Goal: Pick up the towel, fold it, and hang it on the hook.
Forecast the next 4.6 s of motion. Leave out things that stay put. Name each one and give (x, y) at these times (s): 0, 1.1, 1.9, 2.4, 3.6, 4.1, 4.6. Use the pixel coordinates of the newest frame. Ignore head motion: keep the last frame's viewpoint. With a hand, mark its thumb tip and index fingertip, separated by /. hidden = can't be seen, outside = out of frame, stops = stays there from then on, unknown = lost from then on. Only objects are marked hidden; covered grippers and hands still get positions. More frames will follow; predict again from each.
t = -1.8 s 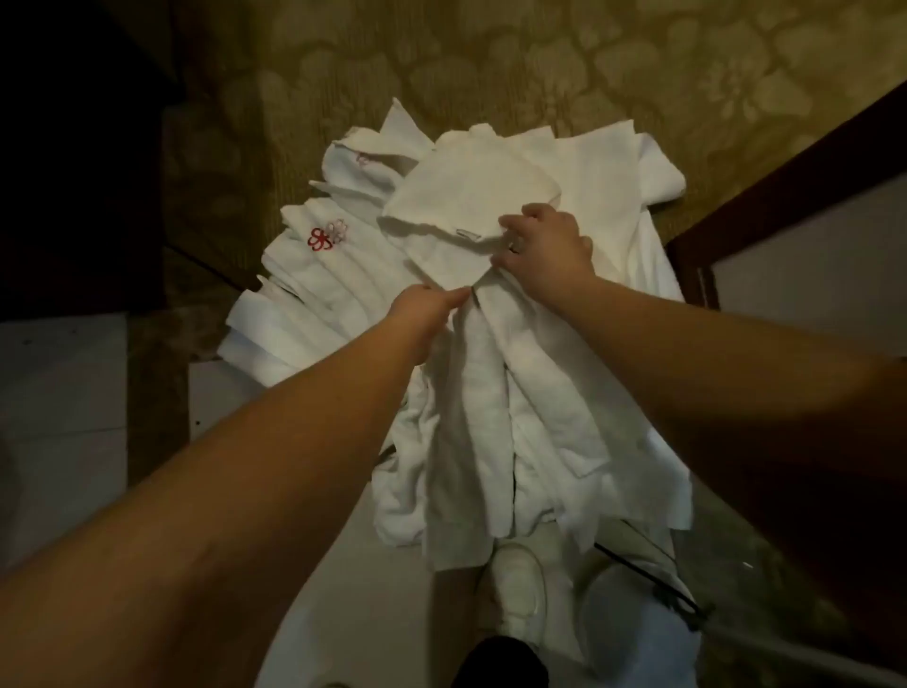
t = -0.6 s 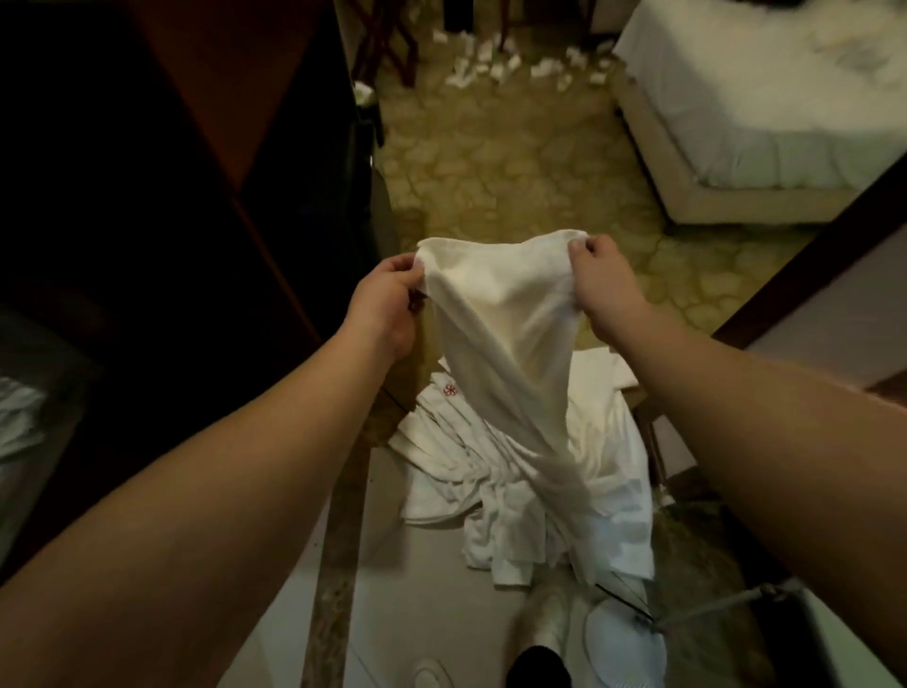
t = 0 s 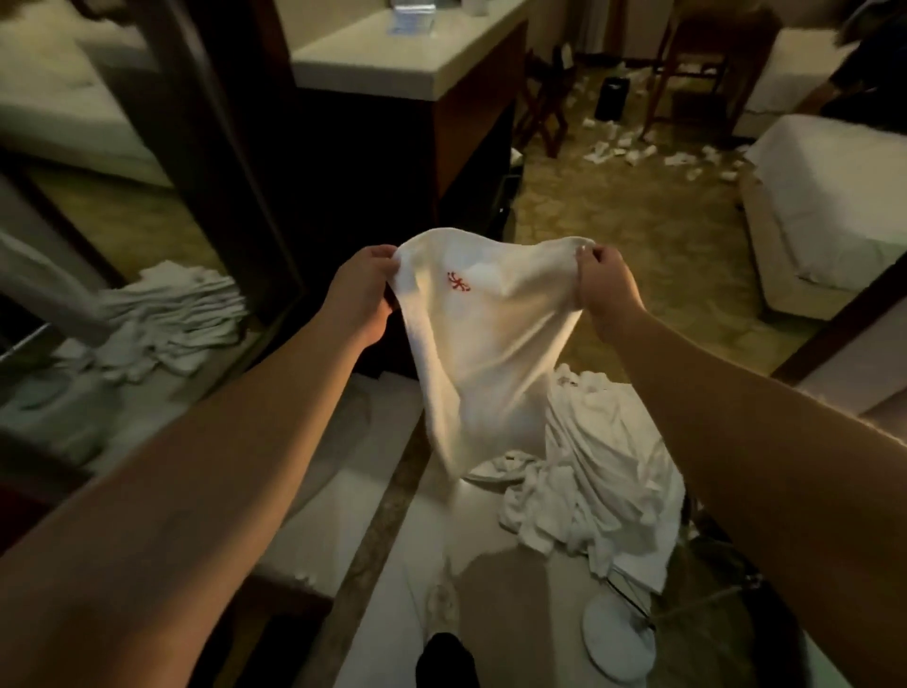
white towel with red flower: (485, 340) outside hidden hidden hidden hidden hidden
right hand: (585, 247)/(578, 254) outside/(14, 593) outside unknown

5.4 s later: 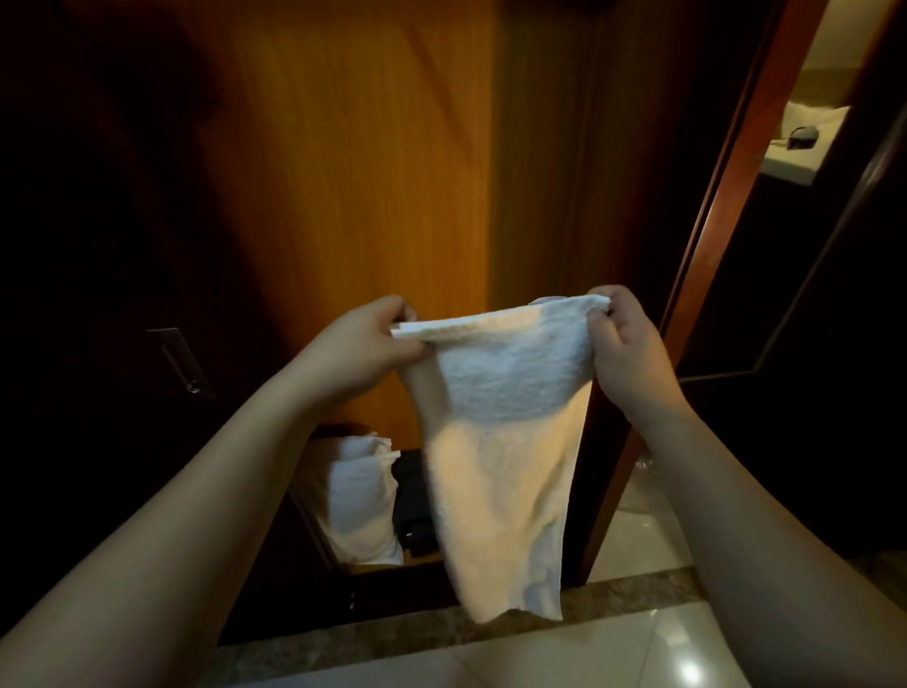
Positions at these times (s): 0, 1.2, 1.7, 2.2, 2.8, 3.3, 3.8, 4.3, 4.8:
white towel with red flower: (503, 447) (479, 447) (471, 453) (469, 491) (461, 489) (485, 480) (499, 473) (448, 407) (456, 408)
left hand: (434, 345)/(418, 335) (420, 312)/(424, 302) (388, 327)/(387, 320) (444, 405)/(440, 391) (461, 404)/(468, 384) (454, 360)/(485, 363) (482, 357)/(494, 357) (429, 259)/(430, 264) (418, 222)/(411, 233)
right hand: (593, 309)/(576, 306) (555, 382)/(520, 371) (528, 329)/(515, 330) (487, 413)/(471, 402) (471, 416)/(457, 370) (480, 384)/(480, 348) (539, 263)/(504, 272) (448, 444)/(452, 416) (461, 429)/(453, 414)

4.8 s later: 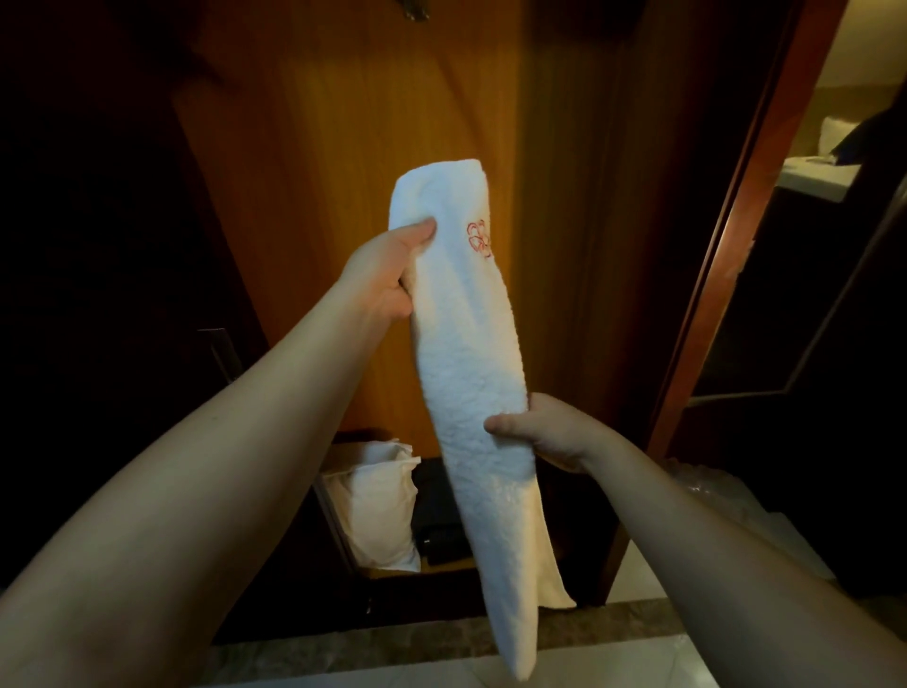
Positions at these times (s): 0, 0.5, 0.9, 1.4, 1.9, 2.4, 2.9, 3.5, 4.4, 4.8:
white towel with red flower: (475, 404) (487, 410) (501, 438) (491, 216) (406, 99) (352, 42) outside outside outside (395, 89)
left hand: (443, 234)/(438, 243) (444, 230)/(421, 243) (429, 273)/(460, 316) (441, 269)/(508, 317) (395, 152)/(454, 138) (304, 63)/(335, 74) outside outside (381, 0)/(400, 27) (402, 94)/(409, 123)
right hand: (478, 423)/(471, 411) (513, 426)/(475, 418) (504, 344)/(477, 352) (505, 186)/(501, 216) (471, 34)/(482, 82) (462, 23)/(470, 60) outside outside outside/(461, 20) (440, 80)/(444, 121)

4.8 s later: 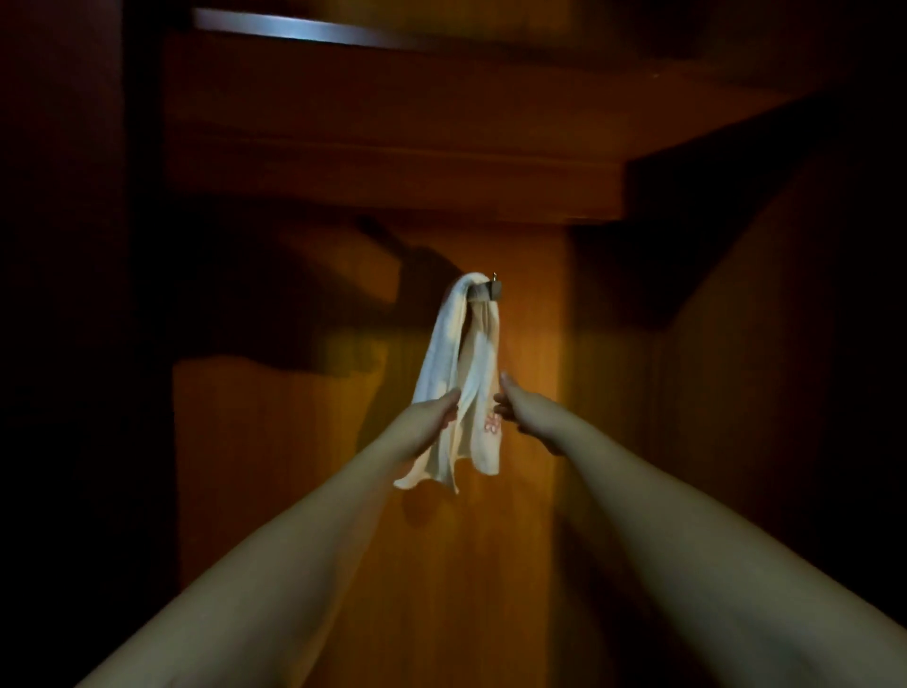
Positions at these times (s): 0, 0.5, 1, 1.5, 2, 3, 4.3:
white towel with red flower: (458, 383) (530, 557) stops
left hand: (463, 386)/(459, 408) (480, 614)/(467, 574) outside outside unknown
right hand: (500, 370)/(493, 401) (538, 611)/(558, 569) outside unknown

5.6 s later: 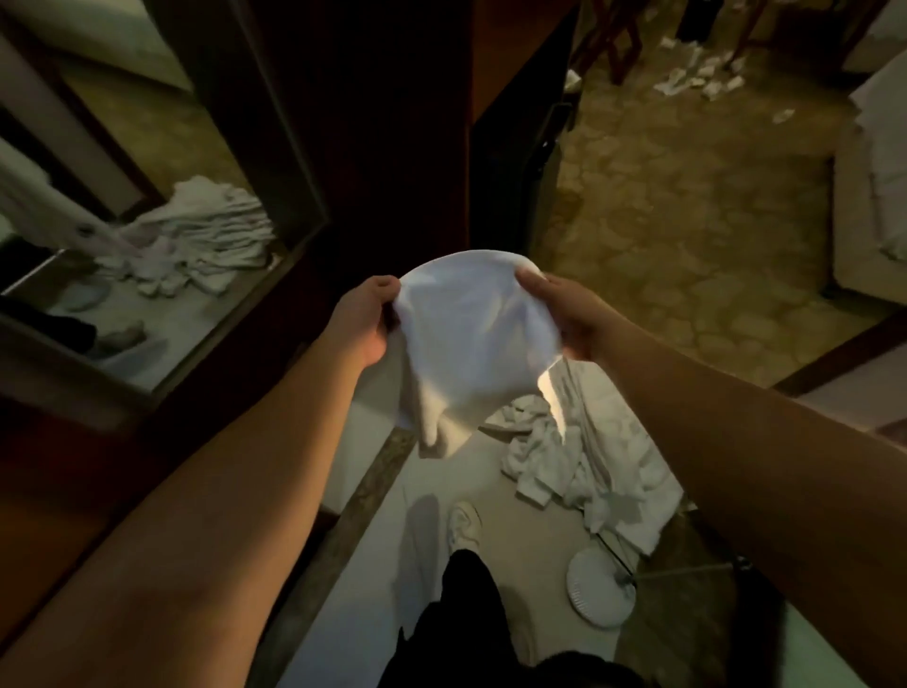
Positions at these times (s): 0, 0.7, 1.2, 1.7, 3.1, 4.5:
white towel with dark flower: (475, 340) (219, 559) outside outside outside hidden
left hand: (400, 295)/(404, 291) (33, 619)/(86, 600) outside outside unknown
right hand: (517, 271)/(502, 284) (78, 457)/(96, 453) outside outside unknown

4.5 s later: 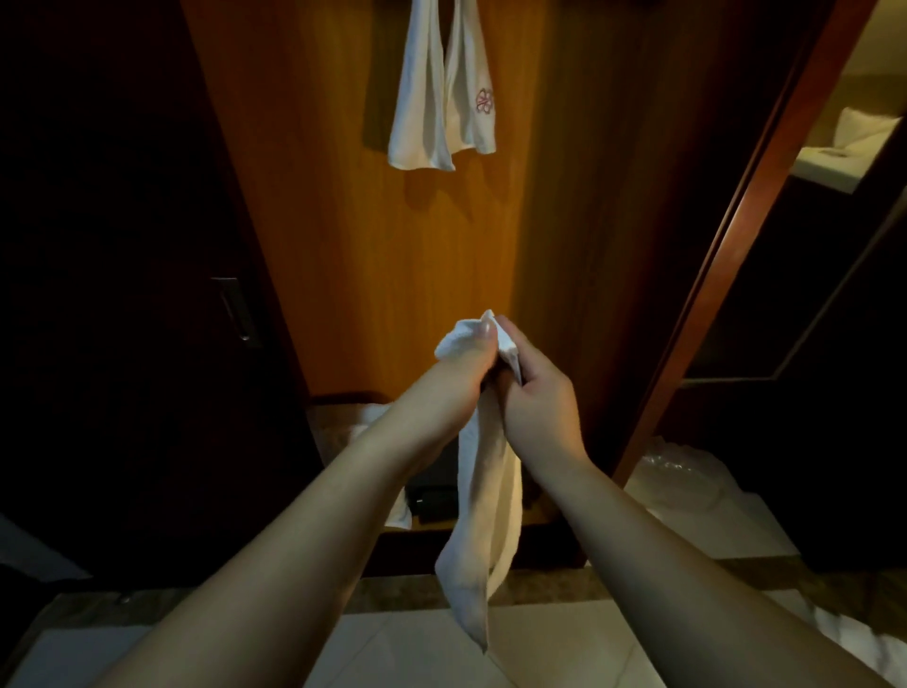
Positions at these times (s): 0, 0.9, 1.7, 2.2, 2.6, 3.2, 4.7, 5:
white towel with dark flower: (485, 475) (335, 466) (301, 447) (312, 492) (254, 508) (236, 520) (251, 548) (268, 559)
left hand: (487, 329)/(500, 336) (294, 382)/(256, 377) (249, 258)/(243, 250) (235, 288)/(220, 267) (167, 262)/(190, 261) (135, 264)/(151, 271) (203, 278)/(272, 270) (230, 251)/(269, 235)
right hand: (492, 361)/(496, 313) (406, 285)/(395, 287) (350, 238)/(374, 248) (379, 237)/(378, 248) (356, 259)/(339, 268) (339, 270)/(318, 290) (198, 224)/(245, 217) (250, 250)/(295, 243)

